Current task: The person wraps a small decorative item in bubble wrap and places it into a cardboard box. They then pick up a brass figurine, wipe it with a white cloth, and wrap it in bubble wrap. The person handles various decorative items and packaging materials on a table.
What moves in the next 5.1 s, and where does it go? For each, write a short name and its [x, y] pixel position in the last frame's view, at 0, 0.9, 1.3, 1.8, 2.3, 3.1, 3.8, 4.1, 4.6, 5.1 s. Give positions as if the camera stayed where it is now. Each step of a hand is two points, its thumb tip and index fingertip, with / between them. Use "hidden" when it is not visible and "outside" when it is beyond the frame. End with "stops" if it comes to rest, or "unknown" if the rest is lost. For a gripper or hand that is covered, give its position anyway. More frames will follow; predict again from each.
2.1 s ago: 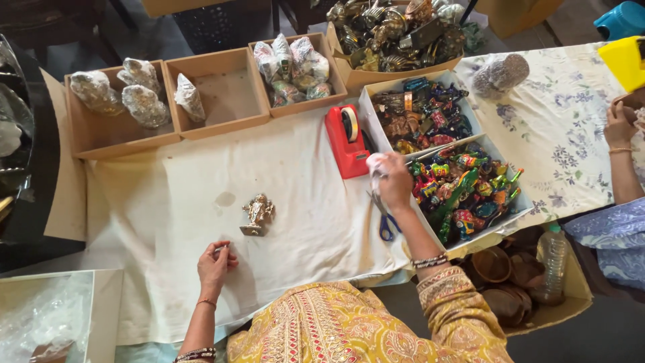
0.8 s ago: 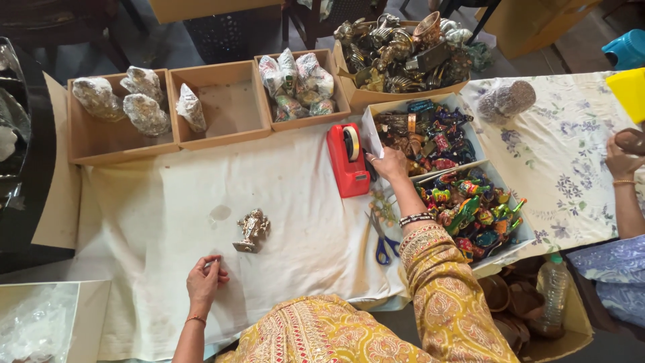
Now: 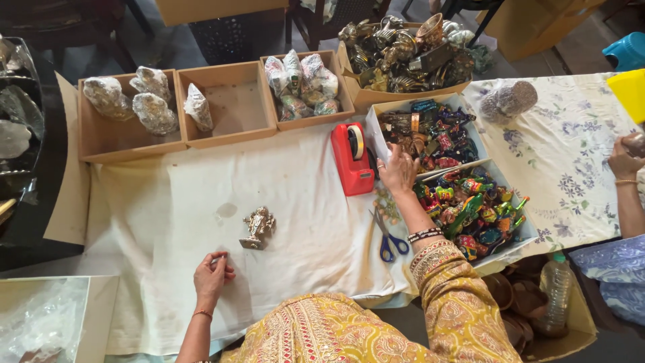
bubble wrap sheet: hidden hidden hidden hidden hidden hidden outside outside outside [161, 347]
left hand: [224, 256]/[227, 255] [220, 256]/[223, 254] [228, 264]/[228, 260] [237, 274]/[233, 271] [165, 359]/[158, 361] [195, 352]/[176, 339] outside outside outside outside
right hand: [379, 160]/[391, 145] [312, 238]/[313, 220] [308, 248]/[305, 228] [302, 245]/[298, 226] [301, 242]/[298, 222] [309, 260]/[306, 238] [303, 250]/[301, 228] [229, 279]/[227, 267] [146, 344]/[140, 343] [168, 334]/[159, 337]

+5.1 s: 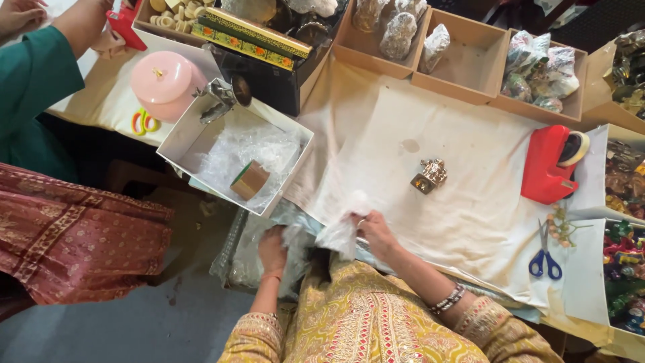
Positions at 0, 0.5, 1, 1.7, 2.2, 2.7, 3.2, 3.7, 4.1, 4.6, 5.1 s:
brass figurine with square base: [429, 175] [429, 175] [429, 175] [429, 175] [429, 175] [429, 175] [429, 175] [429, 175] [429, 190] [462, 206] [501, 212]
bubble wrap sheet: [341, 228] [405, 226] [419, 226] [450, 215] [444, 203] [464, 210] [456, 208] [440, 210] [377, 201] [371, 200] [419, 207]
left hand: [285, 240]/[288, 226] [280, 239]/[265, 226] [306, 260]/[303, 253] [430, 228]/[437, 218] [456, 229]/[455, 217] [450, 214]/[422, 199] [448, 221]/[448, 205] [420, 223]/[428, 200] [357, 205]/[356, 191] [357, 202]/[357, 195] [403, 218]/[402, 214]
right hand: [350, 222]/[343, 220] [418, 222]/[413, 219] [433, 227]/[429, 221] [460, 219]/[453, 212] [463, 235]/[458, 219] [495, 220]/[486, 217] [495, 217]/[488, 216] [473, 231]/[478, 211] [432, 206]/[431, 190] [447, 217]/[456, 201] [433, 220]/[434, 212]

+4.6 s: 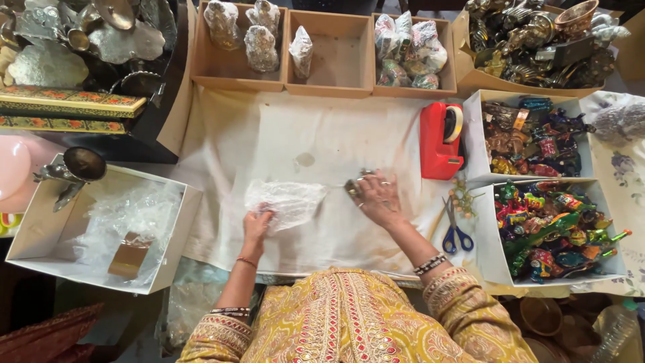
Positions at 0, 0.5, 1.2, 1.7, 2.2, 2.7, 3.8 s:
brass figurine with square base: [363, 186] [398, 181] stops
bubble wrap sheet: [284, 204] [327, 198] [326, 198] [333, 193] [336, 192] [330, 187] [320, 196]
left hand: [270, 211]/[269, 203] [317, 212]/[316, 208] [304, 204]/[306, 195] [328, 209]/[326, 205] [328, 207]/[327, 205] [328, 206]/[330, 184] [326, 231]/[333, 227]
right hand: [353, 200]/[357, 182] [340, 209]/[339, 200] [338, 213]/[338, 202] [338, 205]/[341, 204] [354, 195]/[352, 196] [342, 206]/[339, 195] [344, 208]/[344, 218]

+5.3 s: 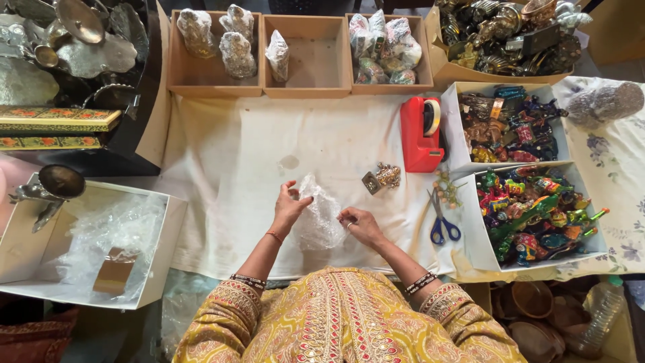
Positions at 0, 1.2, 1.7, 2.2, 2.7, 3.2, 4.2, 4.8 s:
bubble wrap sheet: [319, 214] [327, 206] [323, 206] [318, 207] [321, 206] [315, 210] [313, 196] [310, 191]
left hand: [311, 198]/[293, 181] [291, 184]/[299, 187] [289, 181]/[281, 175] [288, 214]/[284, 198] [318, 233]/[317, 212] [316, 236]/[300, 197] [305, 219]/[293, 187] [325, 231]/[323, 227]
right hand: [344, 221]/[339, 218] [359, 178]/[352, 180] [345, 193]/[342, 192] [348, 185]/[346, 190] [338, 197]/[341, 183] [324, 234]/[323, 207] [332, 213]/[328, 192] [331, 213]/[327, 189]

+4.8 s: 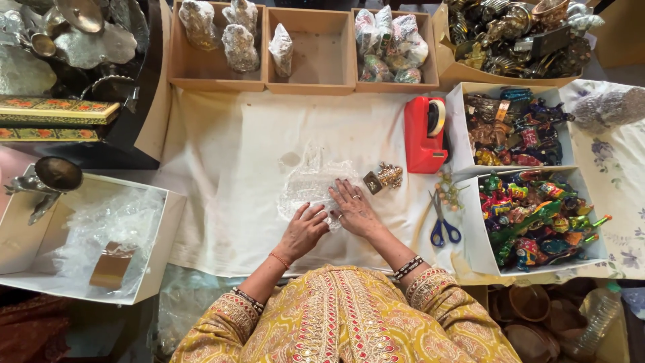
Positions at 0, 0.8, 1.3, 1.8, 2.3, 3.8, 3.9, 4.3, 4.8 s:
bubble wrap sheet: [312, 190] [318, 197] [315, 193] [299, 194] [294, 209] [292, 202] [292, 207] [298, 210] [289, 203]
left hand: [327, 231]/[324, 226] [322, 202]/[326, 197] [317, 199]/[321, 201] [332, 220]/[332, 219] [335, 244]/[332, 237] [317, 219]/[322, 196] [315, 220]/[316, 195] [297, 206]/[294, 182] [318, 240]/[317, 213]
right hand: [332, 212]/[330, 188] [334, 194]/[329, 198] [340, 188]/[337, 192] [341, 184]/[335, 191] [326, 221]/[324, 208] [323, 239]/[323, 210] [325, 237]/[321, 210] [326, 235]/[322, 210] [333, 216]/[334, 202]

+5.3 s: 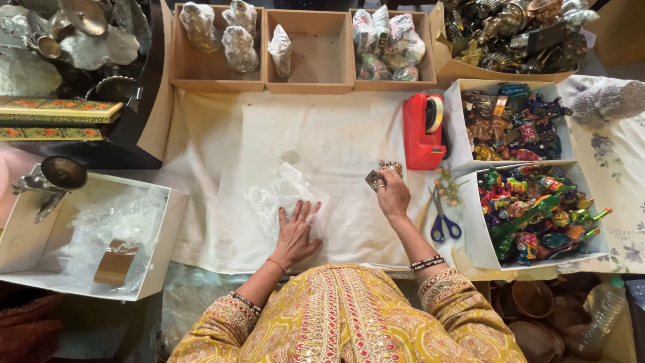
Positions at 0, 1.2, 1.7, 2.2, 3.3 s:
brass figurine with square base: [384, 174] [290, 217] [282, 229] [282, 226] [289, 217]
bubble wrap sheet: [287, 202] [279, 212] [275, 214] [279, 213] [284, 208]
left hand: [320, 240]/[319, 203] [319, 258]/[328, 249] [316, 258]/[323, 252] [298, 260]/[301, 249] [292, 255]/[297, 252]
right hand: [377, 181]/[378, 172] [315, 221]/[304, 221] [307, 224]/[297, 225] [302, 228]/[299, 207] [306, 227]/[301, 203]

